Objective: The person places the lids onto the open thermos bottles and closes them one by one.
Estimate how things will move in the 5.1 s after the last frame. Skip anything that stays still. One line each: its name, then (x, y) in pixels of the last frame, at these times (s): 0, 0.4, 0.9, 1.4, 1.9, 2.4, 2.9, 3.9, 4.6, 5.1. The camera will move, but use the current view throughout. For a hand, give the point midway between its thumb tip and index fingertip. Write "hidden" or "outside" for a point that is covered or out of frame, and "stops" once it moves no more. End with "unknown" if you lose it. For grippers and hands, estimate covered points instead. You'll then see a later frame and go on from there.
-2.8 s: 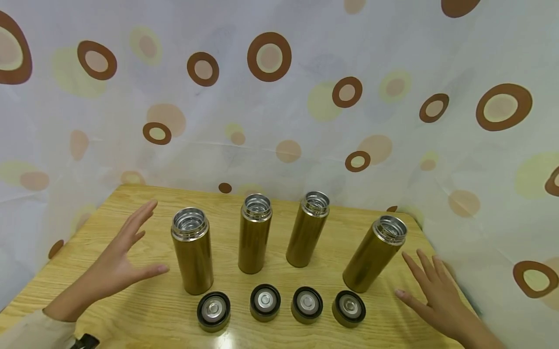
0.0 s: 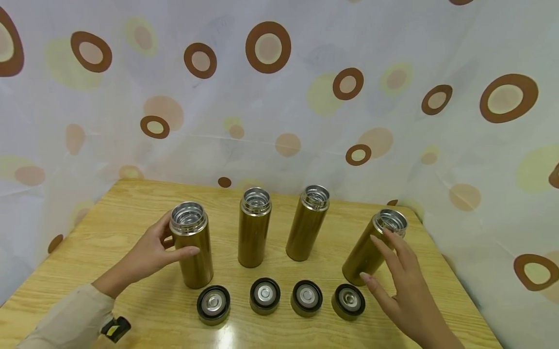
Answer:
right hand: (369, 253) (333, 256) (289, 263) (263, 274) (236, 296) (224, 300) (222, 302) (224, 302) (224, 303) (227, 292)

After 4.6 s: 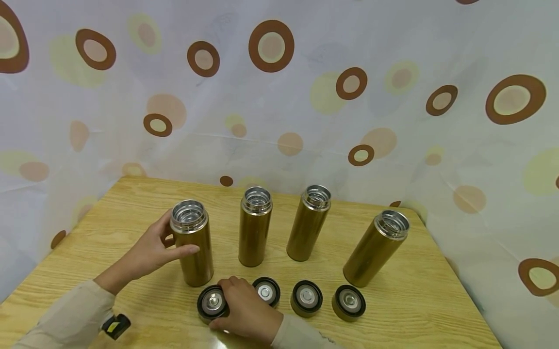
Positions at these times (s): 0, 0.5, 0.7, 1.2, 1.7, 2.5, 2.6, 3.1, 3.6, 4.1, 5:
gold and black thermos lid: (213, 304) (218, 296) (221, 290) (226, 282) (226, 275) (225, 270) (226, 269) (227, 263) (229, 252) (229, 237) (209, 205)
right hand: (223, 302) (226, 291) (230, 285) (233, 277) (234, 268) (234, 259) (234, 258) (238, 252) (245, 237) (245, 223) (220, 196)

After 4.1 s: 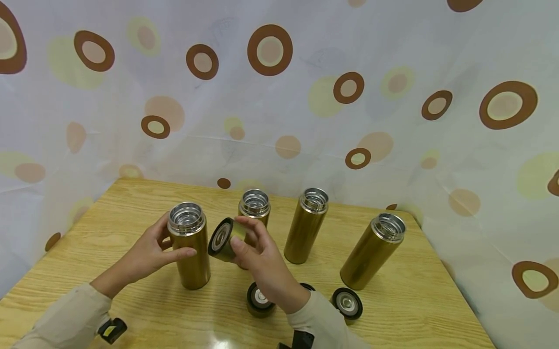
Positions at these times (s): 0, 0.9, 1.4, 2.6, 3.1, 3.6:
gold and black thermos lid: (227, 239) (208, 207) (197, 205) (183, 211) stops
right hand: (244, 225) (218, 198) (200, 201) (183, 209) (184, 211) (186, 200)

